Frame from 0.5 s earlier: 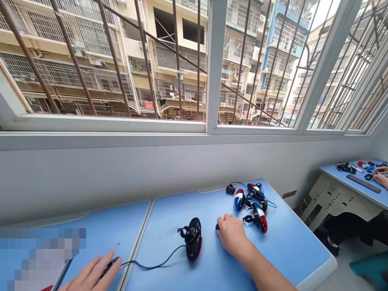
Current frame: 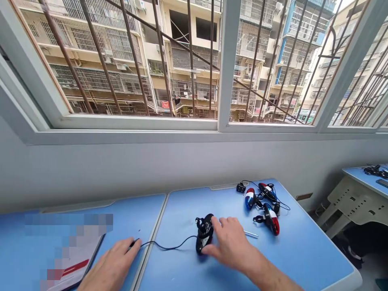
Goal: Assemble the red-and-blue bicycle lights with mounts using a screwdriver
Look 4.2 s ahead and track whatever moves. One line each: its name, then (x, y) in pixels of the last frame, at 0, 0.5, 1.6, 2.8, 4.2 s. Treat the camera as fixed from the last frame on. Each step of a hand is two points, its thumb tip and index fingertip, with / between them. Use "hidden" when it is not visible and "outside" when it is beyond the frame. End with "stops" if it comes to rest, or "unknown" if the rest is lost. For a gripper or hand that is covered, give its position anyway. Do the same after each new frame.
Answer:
red-and-blue bicycle light with wired switch: (205, 234) (217, 212) (240, 202) (245, 199) (246, 202)
left hand: (120, 263)/(139, 242) (170, 225)/(171, 216) (236, 190)/(233, 183) (244, 207)/(239, 189) unknown
right hand: (205, 250)/(213, 221) (217, 225)/(217, 208) (236, 214)/(240, 192) (277, 230)/(275, 210) (298, 212)/(298, 219)

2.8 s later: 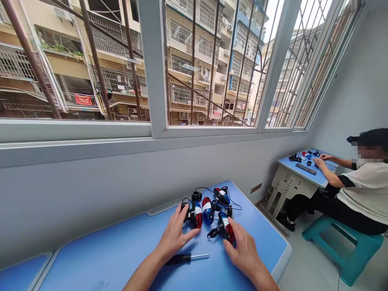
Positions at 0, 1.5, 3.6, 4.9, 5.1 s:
red-and-blue bicycle light with wired switch: (226, 228) (230, 231) (214, 250) outside outside
right hand: (229, 240)/(227, 219) (247, 212)/(248, 220) (256, 222)/(251, 224) (155, 246)/(152, 248) (153, 249)/(152, 247)

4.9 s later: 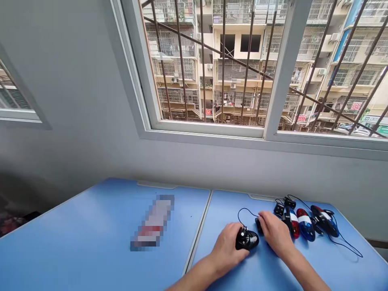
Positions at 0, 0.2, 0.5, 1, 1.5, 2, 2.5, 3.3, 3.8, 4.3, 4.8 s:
black-handled screwdriver: (274, 243) (274, 243) (274, 243) (274, 243) (274, 243) (275, 247) (277, 210) (264, 209) (269, 208) (286, 205) (274, 211)
red-and-blue bicycle light with wired switch: (246, 239) (248, 240) (245, 244) (242, 242) (243, 241) (243, 241) (244, 242) (243, 240) (242, 240) (244, 243) (240, 252)
left hand: (244, 253)/(246, 238) (246, 249)/(247, 237) (241, 254)/(247, 239) (238, 249)/(246, 236) (240, 247)/(247, 230) (241, 251)/(245, 227) (240, 249)/(246, 231) (244, 243)/(249, 233) (234, 245)/(253, 230) (243, 243)/(258, 240) (239, 245)/(245, 238)
right hand: (260, 218)/(256, 218) (260, 219)/(256, 218) (263, 219)/(260, 211) (269, 218)/(266, 211) (268, 221)/(266, 218) (284, 257)/(281, 256) (277, 210)/(275, 193) (263, 212)/(266, 199) (268, 210)/(272, 200) (286, 206)/(294, 195) (275, 210)/(277, 198)

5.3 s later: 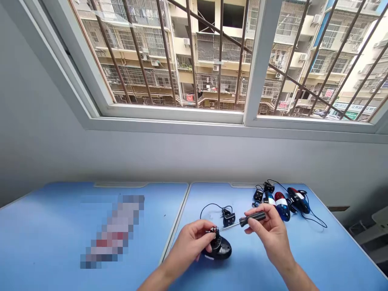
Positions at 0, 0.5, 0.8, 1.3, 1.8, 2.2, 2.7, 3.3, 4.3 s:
black-handled screwdriver: (250, 219) (247, 223) (256, 216) (225, 211) (226, 208) (223, 205) (224, 203) (222, 207) (218, 209)
red-and-blue bicycle light with wired switch: (216, 247) (217, 250) (226, 244) (211, 240) (218, 239) (212, 246) (215, 244) (219, 242) (224, 252)
left hand: (217, 233)/(219, 232) (214, 240)/(222, 239) (216, 236)/(216, 236) (207, 231)/(207, 230) (207, 229)/(208, 229) (206, 228)/(206, 230) (205, 229)/(205, 230) (207, 232)/(206, 233) (208, 238)/(209, 235)
right hand: (250, 218)/(253, 213) (247, 224)/(250, 217) (255, 218)/(260, 209) (221, 218)/(223, 205) (222, 213)/(224, 199) (221, 208)/(223, 195) (220, 206)/(224, 194) (219, 212)/(220, 199) (216, 210)/(218, 199)

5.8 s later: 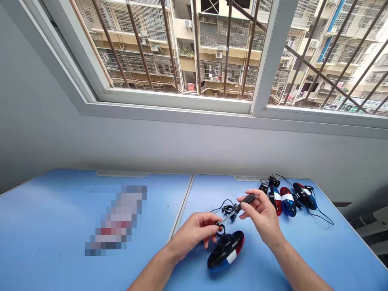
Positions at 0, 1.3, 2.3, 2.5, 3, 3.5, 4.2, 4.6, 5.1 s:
red-and-blue bicycle light with wired switch: (226, 251) (227, 241) (223, 240) (222, 241) (220, 242) (221, 243) (223, 244) (225, 239) (226, 240)
left hand: (222, 230)/(224, 225) (217, 221)/(214, 220) (216, 216)/(211, 218) (216, 217)/(211, 218) (216, 217)/(211, 219) (216, 217)/(212, 220) (217, 218)/(214, 220) (217, 218)/(212, 220) (217, 219)/(212, 223)
right hand: (243, 202)/(247, 194) (244, 204)/(248, 194) (241, 205)/(246, 197) (241, 205)/(245, 197) (241, 205)/(245, 198) (241, 203)/(246, 197) (240, 204)/(244, 198) (239, 204)/(243, 199) (239, 205)/(241, 200)

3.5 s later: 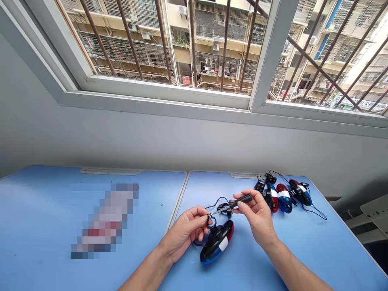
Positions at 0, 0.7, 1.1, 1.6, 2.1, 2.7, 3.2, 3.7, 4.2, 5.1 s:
right hand: (239, 202)/(243, 195) (237, 202)/(241, 196) (236, 203)/(240, 197) (236, 203)/(238, 198) (237, 202)/(239, 198) (239, 199)/(238, 192) (240, 200)/(239, 195) (242, 197)/(246, 194) stops

